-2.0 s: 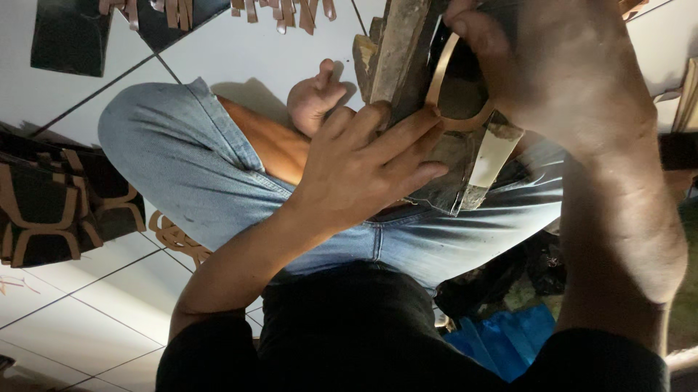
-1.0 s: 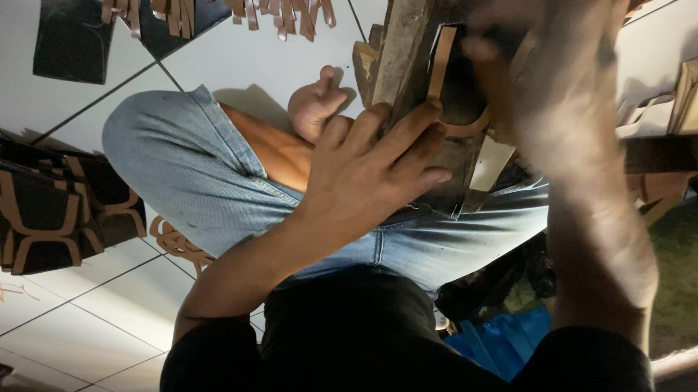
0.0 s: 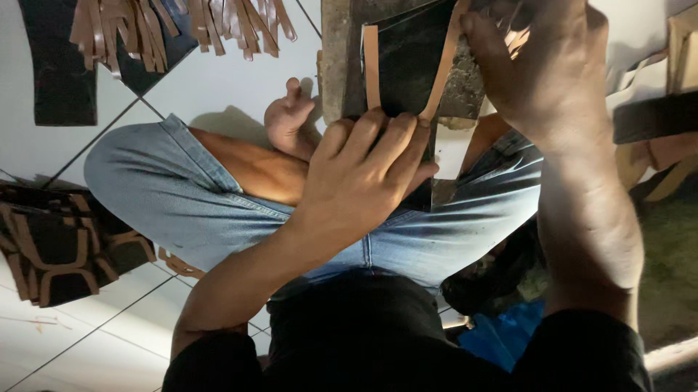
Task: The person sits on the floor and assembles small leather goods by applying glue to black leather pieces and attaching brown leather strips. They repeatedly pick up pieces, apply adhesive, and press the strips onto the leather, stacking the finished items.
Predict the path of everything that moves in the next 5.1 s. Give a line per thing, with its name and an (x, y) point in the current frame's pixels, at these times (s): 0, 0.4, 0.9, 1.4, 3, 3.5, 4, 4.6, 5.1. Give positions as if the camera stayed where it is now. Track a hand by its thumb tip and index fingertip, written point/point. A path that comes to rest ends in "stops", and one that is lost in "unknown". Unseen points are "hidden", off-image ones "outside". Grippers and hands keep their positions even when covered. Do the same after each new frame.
long U-shaped brown leather strip: (429, 110) (428, 108) (437, 95) (437, 94) (422, 104) stops
short U-shaped brown leather strip: hidden hidden hidden hidden hidden hidden hidden (431, 214) (424, 133)
left hand: (431, 173)/(421, 124) (434, 166)/(416, 123) (449, 167)/(412, 141) (452, 165)/(421, 135) unknown
right hand: (493, 27)/(512, 3) (494, 20)/(501, 7) (485, 3)/(486, 5) (477, 11)/outside (571, 139)/(628, 113) (574, 150)/(612, 132) (566, 166)/(633, 142) (467, 218)/(542, 185) (459, 146)/(523, 102)

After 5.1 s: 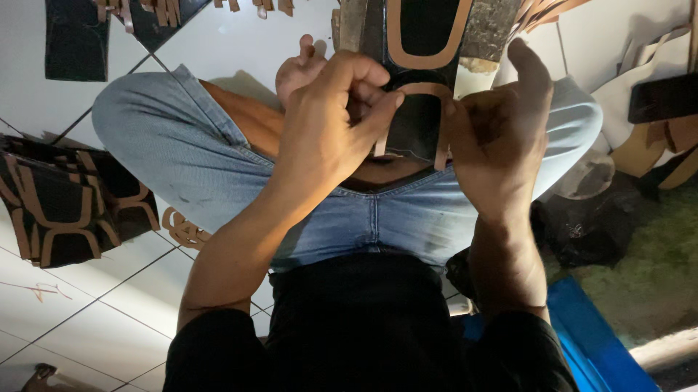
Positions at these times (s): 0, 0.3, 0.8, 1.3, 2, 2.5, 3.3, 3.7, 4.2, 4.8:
short U-shaped brown leather strip: (421, 88) (420, 84) (423, 81) (418, 79) (407, 81) (403, 85) (419, 79) (422, 77) (445, 99) (446, 102)
left hand: (397, 95)/(378, 79) (397, 86)/(376, 71) (404, 76)/(384, 68) (402, 80)/(383, 78) (377, 160)/(372, 135) (370, 161)/(374, 149) (386, 165)/(380, 142) (383, 115)/(393, 100) (421, 110)/(441, 89) (422, 107)/(443, 89)
right hand: (455, 109)/(518, 58) (446, 99)/(511, 44) (442, 94)/(511, 37) (437, 84)/(511, 17) (417, 86)/(447, 38) (413, 90)/(415, 53) (459, 95)/(493, 64) (478, 120)/(480, 87) (452, 154)/(532, 120) (449, 154)/(508, 139)

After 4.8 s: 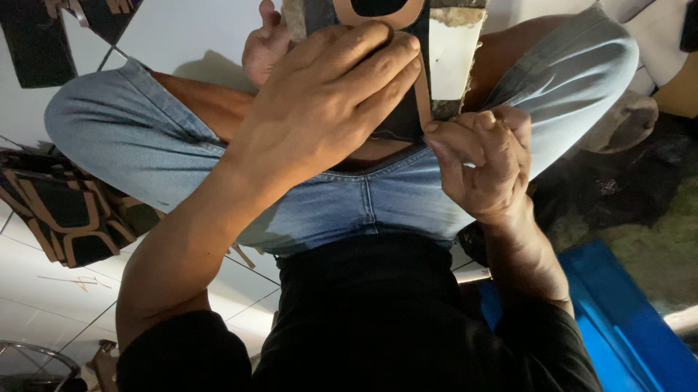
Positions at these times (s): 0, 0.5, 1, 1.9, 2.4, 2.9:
short U-shaped brown leather strip: (421, 71) (417, 61) (420, 54) (394, 27) (383, 26) (381, 13)
left hand: (384, 86)/(403, 61) (389, 93)/(412, 68) (375, 109)/(412, 90) (350, 109)/(359, 70) (348, 115)/(344, 77) (333, 164)/(331, 147)
right hand: (432, 134)/(486, 116) (427, 132)/(470, 119) (462, 130)/(513, 117) (454, 93)/(489, 45) (423, 78)/(474, 14) (434, 130)/(507, 77)

